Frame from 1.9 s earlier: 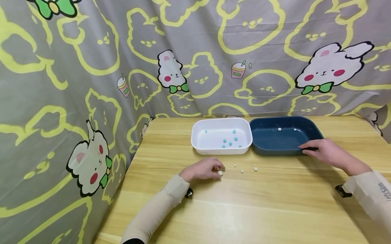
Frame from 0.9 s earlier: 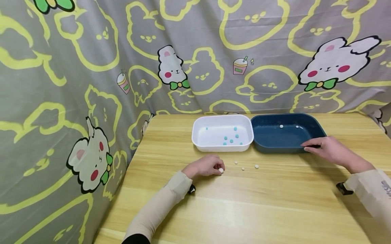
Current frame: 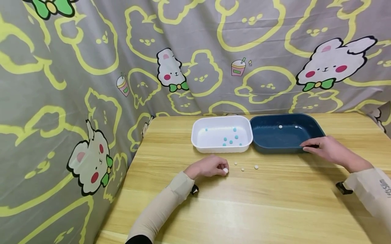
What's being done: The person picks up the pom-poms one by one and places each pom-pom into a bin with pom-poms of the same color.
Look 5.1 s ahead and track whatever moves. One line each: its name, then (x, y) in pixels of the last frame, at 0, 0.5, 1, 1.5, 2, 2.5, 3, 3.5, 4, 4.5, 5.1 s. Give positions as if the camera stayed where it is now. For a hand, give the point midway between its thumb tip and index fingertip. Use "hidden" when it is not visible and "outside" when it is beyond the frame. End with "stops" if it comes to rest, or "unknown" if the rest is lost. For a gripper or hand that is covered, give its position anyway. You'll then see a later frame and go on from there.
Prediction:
large white pom-pom: (225, 170) (227, 170) (229, 167) (233, 160) (248, 141) (259, 130) stops
left hand: (228, 175) (229, 174) (231, 171) (236, 163) (252, 143) (262, 132) (264, 128) (261, 124) (243, 148) (240, 165) (236, 167)

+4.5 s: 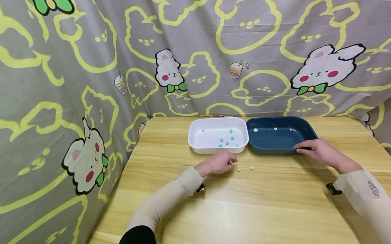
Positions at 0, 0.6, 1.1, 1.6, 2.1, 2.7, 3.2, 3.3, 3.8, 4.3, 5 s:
small white pom-pom: (232, 164) (232, 164) (233, 166) (242, 163) (248, 149) (255, 141) (258, 138) (257, 137) (257, 136) (253, 142) (253, 142)
left hand: (236, 166) (233, 167) (233, 169) (243, 164) (251, 150) (258, 142) (260, 139) (259, 139) (259, 136) (258, 135) (245, 169)

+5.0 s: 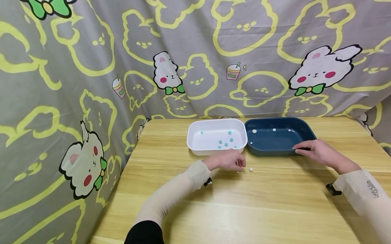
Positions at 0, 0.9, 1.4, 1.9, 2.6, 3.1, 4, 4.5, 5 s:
small white pom-pom: (238, 171) (238, 172) (239, 172) (240, 173) (248, 167) (251, 164) (254, 160) stops
left hand: (244, 170) (241, 174) (241, 175) (242, 176) (250, 170) (254, 166) (256, 163) stops

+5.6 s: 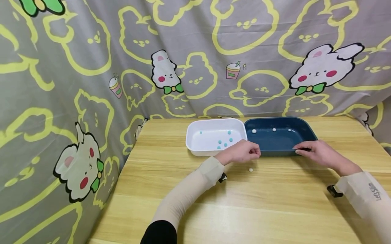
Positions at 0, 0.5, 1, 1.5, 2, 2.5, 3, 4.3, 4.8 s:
small white pom-pom: (259, 157) (263, 145) (258, 134) (258, 146) hidden hidden hidden hidden hidden
medium white pom-pom: (250, 169) (250, 169) (250, 169) (250, 169) (250, 169) (252, 171) (253, 173) (261, 155) (263, 141)
left hand: (261, 157) (266, 146) (263, 139) (260, 134) (255, 168) (253, 175) (255, 175) (264, 158) (266, 144)

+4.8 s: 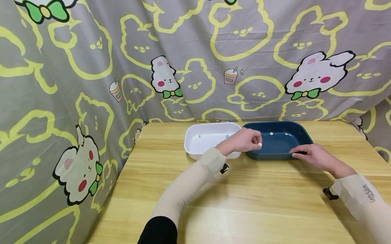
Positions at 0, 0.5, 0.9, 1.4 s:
medium white pom-pom: (260, 144) (258, 136) stops
left hand: (262, 147) (260, 138) (258, 136) (257, 137)

